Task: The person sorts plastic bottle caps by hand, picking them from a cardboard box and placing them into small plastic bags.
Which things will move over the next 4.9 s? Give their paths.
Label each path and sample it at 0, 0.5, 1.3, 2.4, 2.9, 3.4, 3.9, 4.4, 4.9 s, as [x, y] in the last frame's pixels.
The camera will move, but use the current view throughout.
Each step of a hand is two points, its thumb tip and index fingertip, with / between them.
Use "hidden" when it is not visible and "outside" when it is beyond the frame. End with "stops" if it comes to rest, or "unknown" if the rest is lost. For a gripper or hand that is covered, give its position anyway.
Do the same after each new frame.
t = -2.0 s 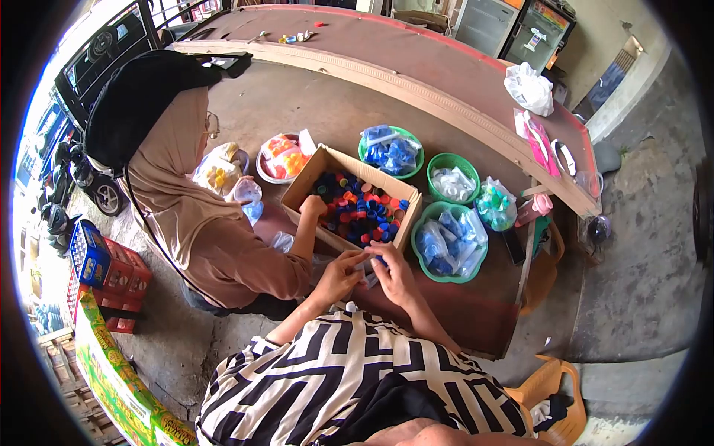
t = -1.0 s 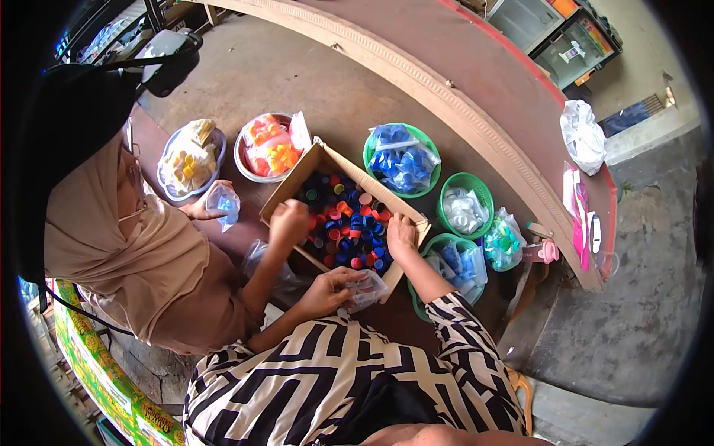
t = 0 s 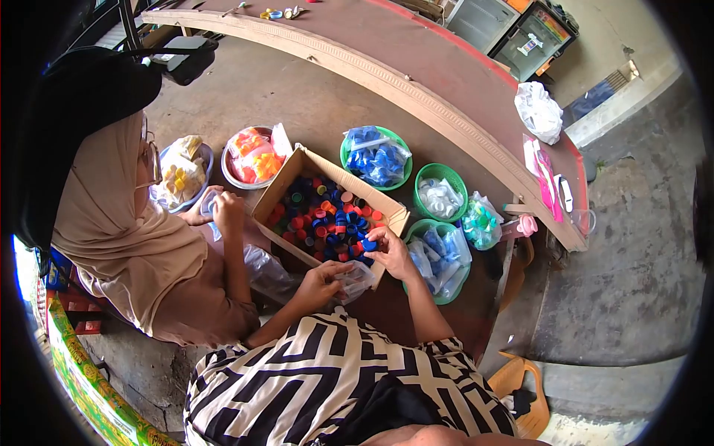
clear plastic bag of blue caps: [354, 281] [354, 277] [361, 276] [361, 280] [361, 298] [396, 333] [425, 334] [445, 368] [443, 371]
blue bottle cap: hidden hidden [352, 217] [369, 231] hidden hidden hidden hidden hidden
left hand: [341, 280]/[353, 263] [339, 278]/[353, 258] [342, 277]/[360, 261] [345, 279]/[363, 266] [347, 295]/[358, 279] [393, 348]/[395, 291] [412, 348]/[405, 331] [431, 368]/[423, 357] [426, 369]/[421, 356]
right hand: [366, 252]/[371, 237] [370, 263]/[368, 234] [354, 222]/[350, 213] [372, 226]/[371, 222] [372, 299]/[365, 280] [405, 335]/[406, 327] [485, 327]/[491, 313] [471, 361]/[474, 359] [462, 377]/[465, 368]

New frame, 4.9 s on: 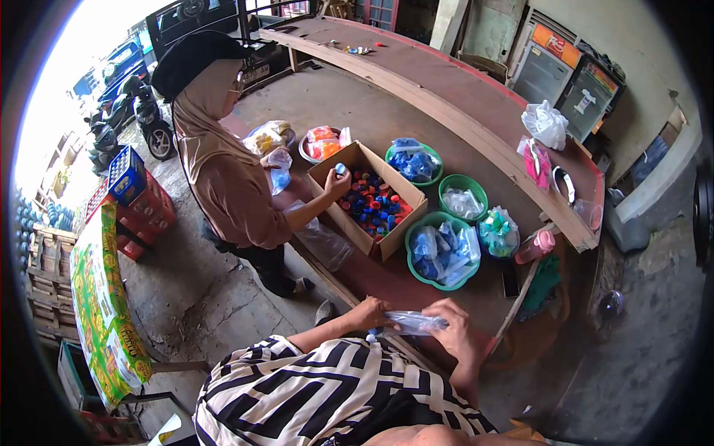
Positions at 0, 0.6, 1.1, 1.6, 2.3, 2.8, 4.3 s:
clear plastic bag of blue caps: [411, 323] [386, 306] [395, 291] [398, 262] [375, 241] [373, 222] [357, 277]
left hand: [398, 325]/[398, 312] [374, 318]/[366, 309] [369, 295]/[365, 299] [378, 279]/[372, 271] [356, 250]/[347, 242] [350, 239]/[350, 236] [338, 276]/[334, 283]
right hand: [424, 326]/[427, 308] [416, 307]/[437, 268] [454, 279]/[460, 279] [409, 266]/[427, 246] [396, 231]/[410, 218] [391, 243]/[414, 218] [352, 292]/[378, 280]

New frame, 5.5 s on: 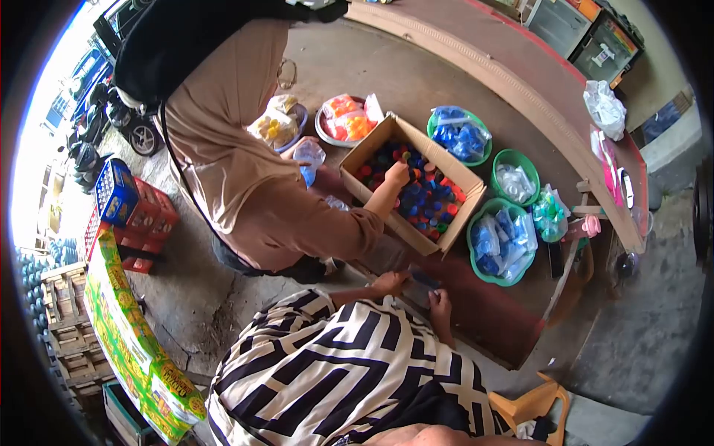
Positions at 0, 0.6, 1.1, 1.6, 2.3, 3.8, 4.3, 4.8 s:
clear plastic bag of blue caps: [419, 285] [414, 289] [414, 289] hidden hidden [473, 294] [476, 282] [492, 210]
left hand: [411, 282]/[410, 275] [411, 274]/[410, 266] [406, 293]/[414, 275] [416, 280]/[423, 271] [422, 276]/[422, 271] [472, 303]/[470, 280] [476, 289]/[464, 272] [446, 229]/[443, 220]
right hand: [430, 288]/[434, 289] [412, 297]/[425, 285] [421, 291]/[424, 290] [428, 283]/[430, 283] [423, 280]/[423, 274] [476, 300]/[484, 285] [484, 291]/[487, 275] [499, 213]/[504, 206]

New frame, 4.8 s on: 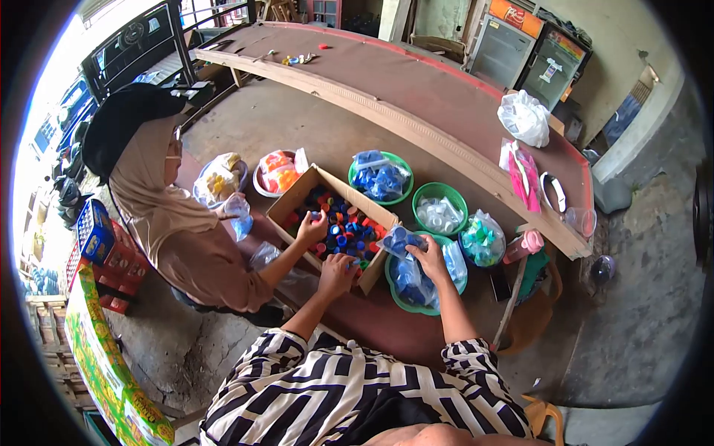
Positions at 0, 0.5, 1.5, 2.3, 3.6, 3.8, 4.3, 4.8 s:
clear plastic bag of blue caps: [402, 242] [379, 172] [382, 179] stops
clear plastic bag: hidden hidden hidden [310, 293] [351, 313] [365, 310] [371, 311] [373, 316]
left hand: [356, 264]/[354, 257] [361, 263]/[360, 262] [362, 268]/[360, 265] [305, 297]/[300, 278] [338, 312]/[337, 302] [332, 310]/[330, 305] [336, 303]/[331, 302] [359, 314]/[353, 312]
right hand: [405, 245]/[415, 237] [380, 173]/[394, 164] [379, 238]/[382, 230] [389, 276]/[389, 270] [363, 302]/[361, 299] [400, 291]/[396, 291] [413, 302]/[429, 287] [353, 322]/[359, 313]

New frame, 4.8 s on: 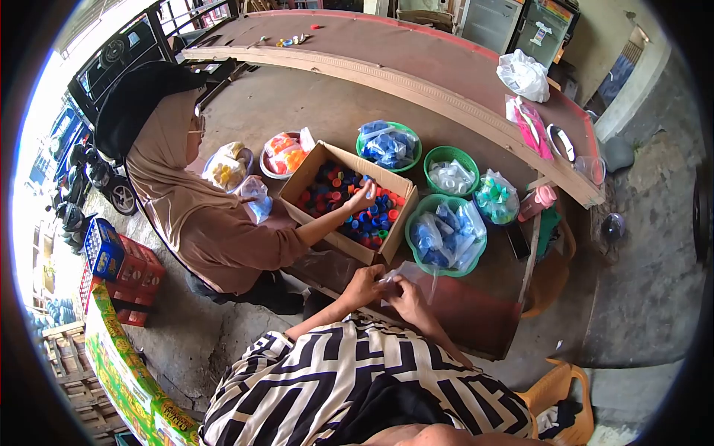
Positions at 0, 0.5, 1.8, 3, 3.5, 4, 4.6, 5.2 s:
clear plastic bag: [402, 281] [388, 276] [383, 276] [376, 286] [341, 278] [323, 269] [320, 269] [362, 272]
blue bottle cap: hidden hidden hidden hidden hidden hidden [370, 214] [401, 280]
left hand: [387, 281]/[381, 280] [378, 281]/[370, 280] [375, 290]/[368, 282] [362, 297]/[370, 279] [317, 288]/[320, 266] [308, 286]/[306, 265] [312, 281]/[311, 256] [350, 280]/[357, 254]
right hand: [382, 289]/[387, 279] [398, 269]/[403, 270] [395, 274]/[392, 267] [379, 296]/[377, 278] [381, 222]/[379, 216] [384, 214]/[384, 212] [369, 214]/[373, 206] [398, 277]/[396, 264]

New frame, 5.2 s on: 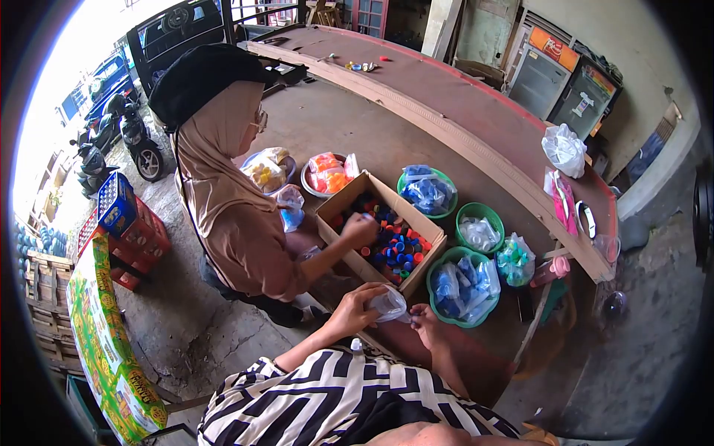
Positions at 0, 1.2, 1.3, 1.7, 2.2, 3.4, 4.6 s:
clear plastic bag: [388, 304] [388, 304] [389, 304] [390, 305] [391, 310] [389, 300] [373, 295]
blue bottle cap: [415, 320] [428, 312] [430, 309] [429, 305] [422, 301] hidden hidden
left hand: [375, 309]/[387, 287] [375, 301]/[388, 282] [375, 303]/[387, 282] [377, 307]/[390, 287] [377, 310]/[390, 290] [375, 304]/[386, 283] [357, 299]/[368, 278]
right hand: [413, 316]/[414, 304] [418, 316]/[419, 305] [421, 314]/[422, 299] [418, 304]/[419, 294] [433, 292]/[417, 291] [411, 267]/[411, 257] [407, 272]/[405, 265]

